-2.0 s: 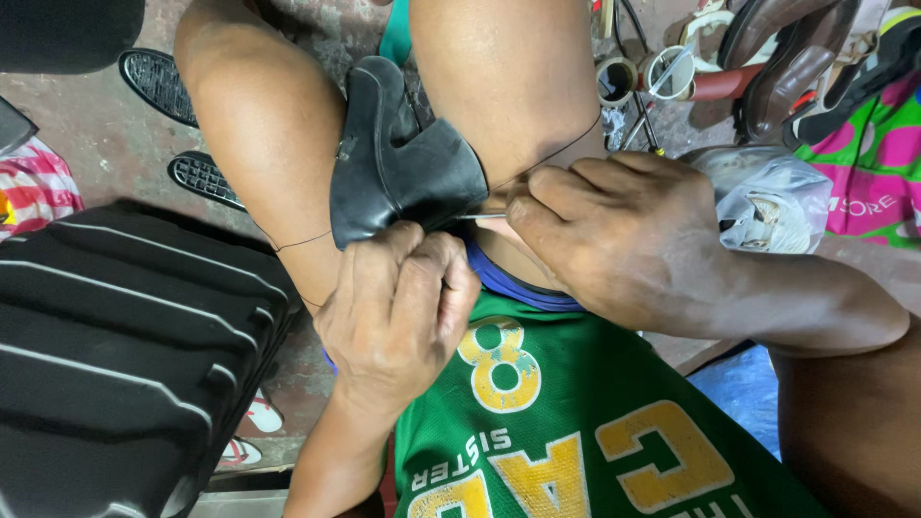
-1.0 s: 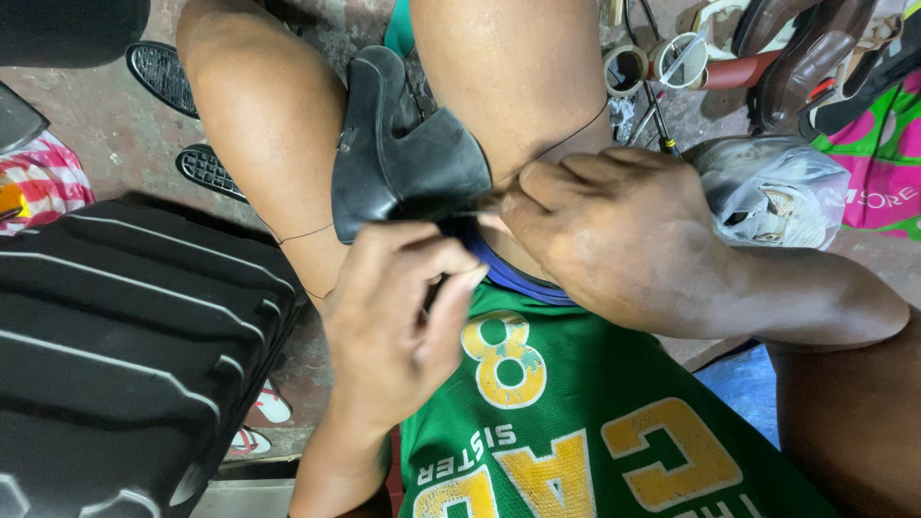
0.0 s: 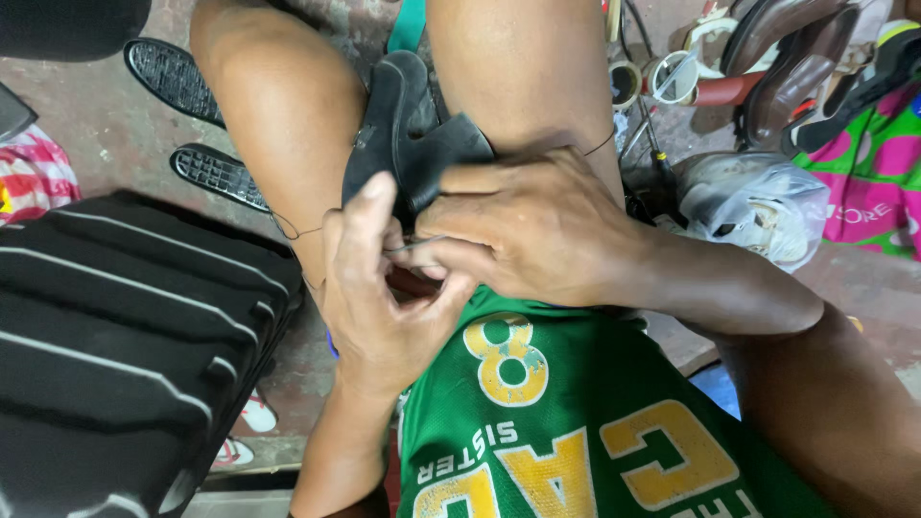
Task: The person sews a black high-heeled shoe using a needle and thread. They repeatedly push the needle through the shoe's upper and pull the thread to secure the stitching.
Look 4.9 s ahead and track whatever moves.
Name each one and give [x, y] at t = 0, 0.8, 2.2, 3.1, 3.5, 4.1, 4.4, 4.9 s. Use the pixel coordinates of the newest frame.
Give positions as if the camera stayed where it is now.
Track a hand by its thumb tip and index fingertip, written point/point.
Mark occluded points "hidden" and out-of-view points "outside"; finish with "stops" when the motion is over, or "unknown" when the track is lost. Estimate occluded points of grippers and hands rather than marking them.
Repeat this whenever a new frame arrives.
black high-heeled shoe: [403, 147] [403, 147] [425, 146] [429, 156] [406, 166] [408, 159] [407, 154] [390, 117]
stitching awl with yellow handle: [439, 246] [519, 219] [552, 176] [602, 190] [492, 196] [512, 143] [525, 139] [518, 198]
black thread: [403, 250] [451, 258] [383, 205] [522, 201] [566, 129] [474, 214] [470, 216] [454, 205]
left hand: [478, 237]/[371, 162] [476, 261]/[329, 153] [420, 213]/[387, 214] [404, 223]/[404, 163] [432, 215]/[440, 211] [404, 199]/[430, 198] [422, 217]/[425, 186] [439, 213]/[397, 136]
right hand: [454, 263]/[451, 238] [538, 221]/[512, 197] [484, 228]/[490, 146] [543, 207]/[572, 192] [438, 196]/[473, 215] [487, 105]/[499, 156] [543, 95]/[507, 142] [524, 205]/[502, 179]

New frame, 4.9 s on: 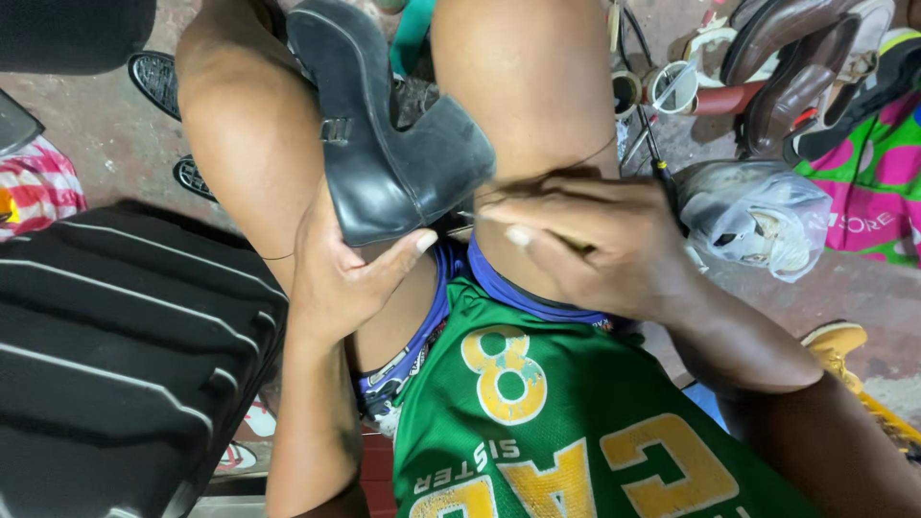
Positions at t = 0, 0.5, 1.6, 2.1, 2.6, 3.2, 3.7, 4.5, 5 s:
stitching awl with yellow handle: [511, 219] [465, 213] [437, 225] [493, 186] [499, 193] [452, 218] [454, 212] [542, 180] [514, 205]
black thread: [453, 223] [453, 223] [453, 223] [378, 279] [383, 268] [388, 290] [396, 288] [452, 201] [480, 196]
left hand: [433, 230]/[392, 155] [437, 226]/[379, 153] [432, 259]/[388, 202] [349, 266]/[317, 243] [340, 207]/[364, 199] [399, 231]/[415, 210] [381, 229]/[391, 210] [337, 245]/[313, 224] [467, 213]/[458, 206]
right hand: [516, 226]/[495, 201] [479, 219]/[448, 193] [442, 222]/[458, 217] [468, 204]/[475, 192] [480, 203]/[477, 187] [470, 225]/[474, 216] [491, 221]/[492, 207] [523, 199]/[594, 174] [502, 219]/[565, 190]

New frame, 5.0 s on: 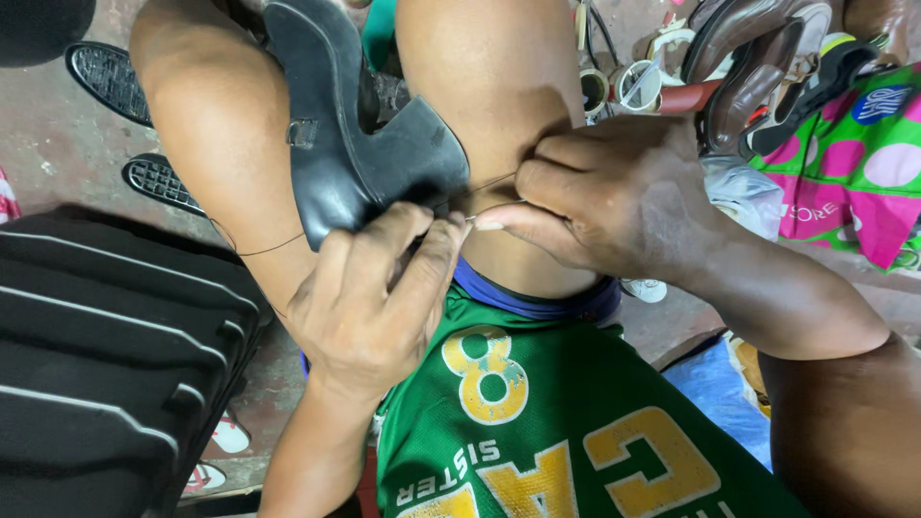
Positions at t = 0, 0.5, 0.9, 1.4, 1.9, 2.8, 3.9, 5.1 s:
black high-heeled shoe: [355, 141] [355, 141] [355, 141] [355, 141] [355, 141] [355, 141] [383, 145] [380, 171]
stitching awl with yellow handle: [504, 211] [481, 197] [491, 226] [520, 238] [502, 231] [472, 219] [509, 213] [777, 78]
black thread: [468, 201] [442, 208] [402, 264] [417, 253] [435, 243] [485, 113] [533, 90] [506, 199]
left hand: [457, 222]/[449, 215] [448, 252]/[435, 244] [368, 266]/[357, 265] [440, 258]/[381, 175] [465, 267]/[329, 172] [332, 256]/[280, 202] [398, 240]/[406, 219] [398, 243]/[388, 227]
right hand: [492, 226]/[555, 196] [481, 218]/[511, 184] [455, 248]/[470, 184] [475, 274]/[475, 236] [657, 126]/[651, 107] [435, 275]/[424, 181] [444, 261]/[437, 184] [757, 108]/[747, 96]

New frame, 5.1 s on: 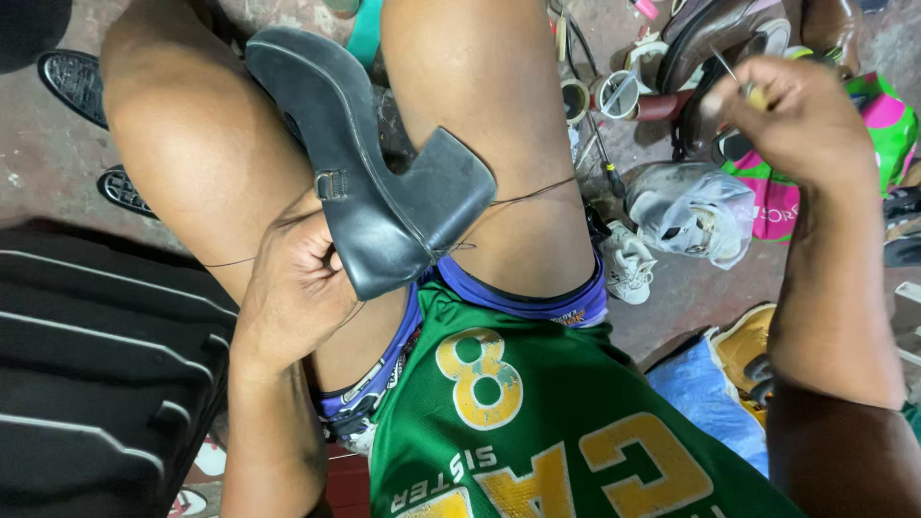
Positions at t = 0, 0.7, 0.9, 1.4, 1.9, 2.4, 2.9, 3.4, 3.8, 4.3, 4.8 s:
black high-heeled shoe: [374, 176] [377, 162] [379, 164] [373, 170] [345, 171] [372, 177] [394, 170] [385, 177] [375, 176] [380, 174] [383, 174]
stitching awl with yellow handle: [747, 89] [639, 218] [650, 192] [479, 217] [360, 166] [506, 89] [582, 148] [660, 208] [467, 239] [439, 239] [434, 246]
black thread: [497, 204] [490, 238] [488, 232] [436, 258] [220, 276] [462, 222] [511, 222] [518, 197] [232, 256] stops
left hand: [392, 248]/[382, 232] [349, 235]/[333, 254] [354, 224]/[329, 247] [362, 259]/[377, 241] [371, 268]/[387, 251] [373, 255]/[374, 221] [399, 238]/[380, 226] [390, 235]/[388, 212] [380, 239]/[381, 213] [374, 234]/[381, 205] [372, 233]/[381, 208]
right hand: [729, 118]/[720, 106] [606, 243]/[601, 237] [622, 212]/[596, 225] [433, 235]/[448, 247] [313, 194]/[366, 202] [461, 148]/[470, 107] [776, 172]/[774, 202] [597, 206]/[595, 212] [491, 240]/[458, 222] [510, 271]/[445, 253] [497, 250]/[447, 237]

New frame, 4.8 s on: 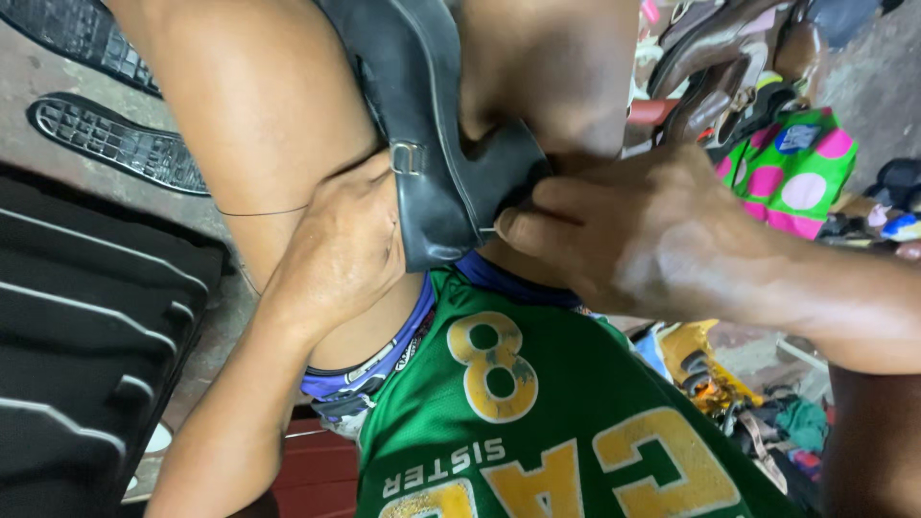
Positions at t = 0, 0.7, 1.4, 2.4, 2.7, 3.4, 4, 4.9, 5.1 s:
stitching awl with yellow handle: [494, 230] [489, 227] [550, 219] [492, 230] [484, 224] [552, 210] [580, 227] [631, 239] [690, 258]
black thread: [266, 211] [379, 289] [371, 309] [384, 287] [379, 280] [515, 216] [544, 212] [571, 191] [575, 202]
left hand: [420, 207]/[437, 181] [359, 216]/[367, 195] [265, 313]/[277, 304] [421, 240]/[433, 224] [403, 237]/[433, 216] [403, 231]/[407, 207] [528, 258]/[527, 233] [472, 296]/[483, 234] [490, 270]/[494, 193]
right hand: [559, 242]/[513, 222] [495, 231]/[522, 215] [518, 244]/[530, 219] [500, 237]/[515, 228] [508, 269]/[509, 232] [530, 237]/[592, 191] [546, 251]/[613, 216] [570, 268]/[582, 252] [605, 295]/[622, 269]

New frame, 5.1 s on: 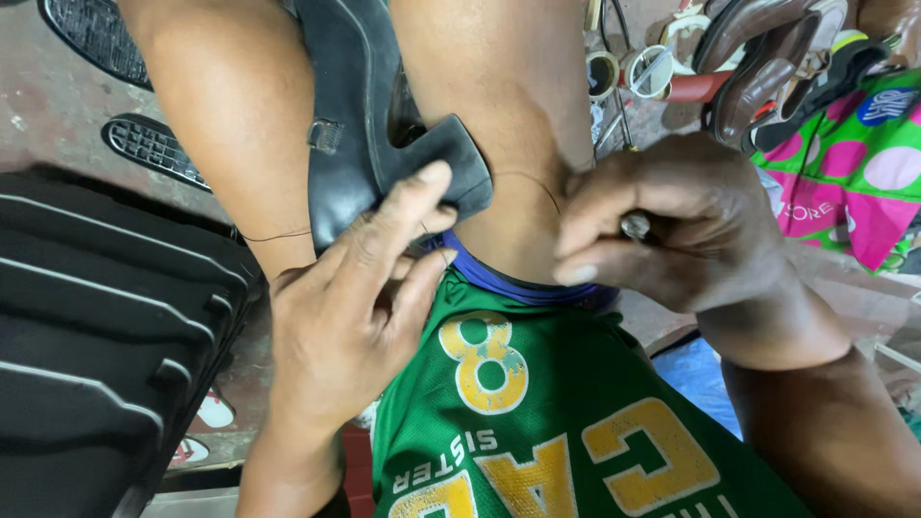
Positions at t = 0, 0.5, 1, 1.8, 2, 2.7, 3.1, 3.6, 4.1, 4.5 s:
black high-heeled shoe: [377, 132] [377, 132] [377, 132] [377, 132] [377, 132] [377, 132] [368, 118] [367, 116] [407, 130] [403, 148]
stitching awl with yellow handle: [635, 226] [623, 227] [756, 211] hidden hidden [484, 241] [437, 194] [471, 190] [518, 210] [561, 232]
black thread: [511, 176] [450, 256] [417, 239] [445, 245] [439, 237] [438, 261] [375, 260] [345, 244] [482, 232] [501, 240]
left hand: [437, 248]/[420, 170] [460, 261]/[416, 164] [437, 237]/[366, 147] [476, 260]/[356, 160] [475, 262]/[347, 161] [470, 262]/[352, 158] [329, 239]/[307, 211] [128, 240]/[119, 251] [401, 232]/[429, 193] [406, 230]/[394, 218]
right hand: [551, 269]/[567, 242] [551, 254]/[558, 246] [667, 247]/[677, 223] [504, 181]/[511, 155] [610, 143]/[616, 118] [512, 232]/[474, 184] [409, 257]/[394, 145] [418, 241]/[406, 146] [449, 252]/[449, 161] [527, 282]/[500, 141]

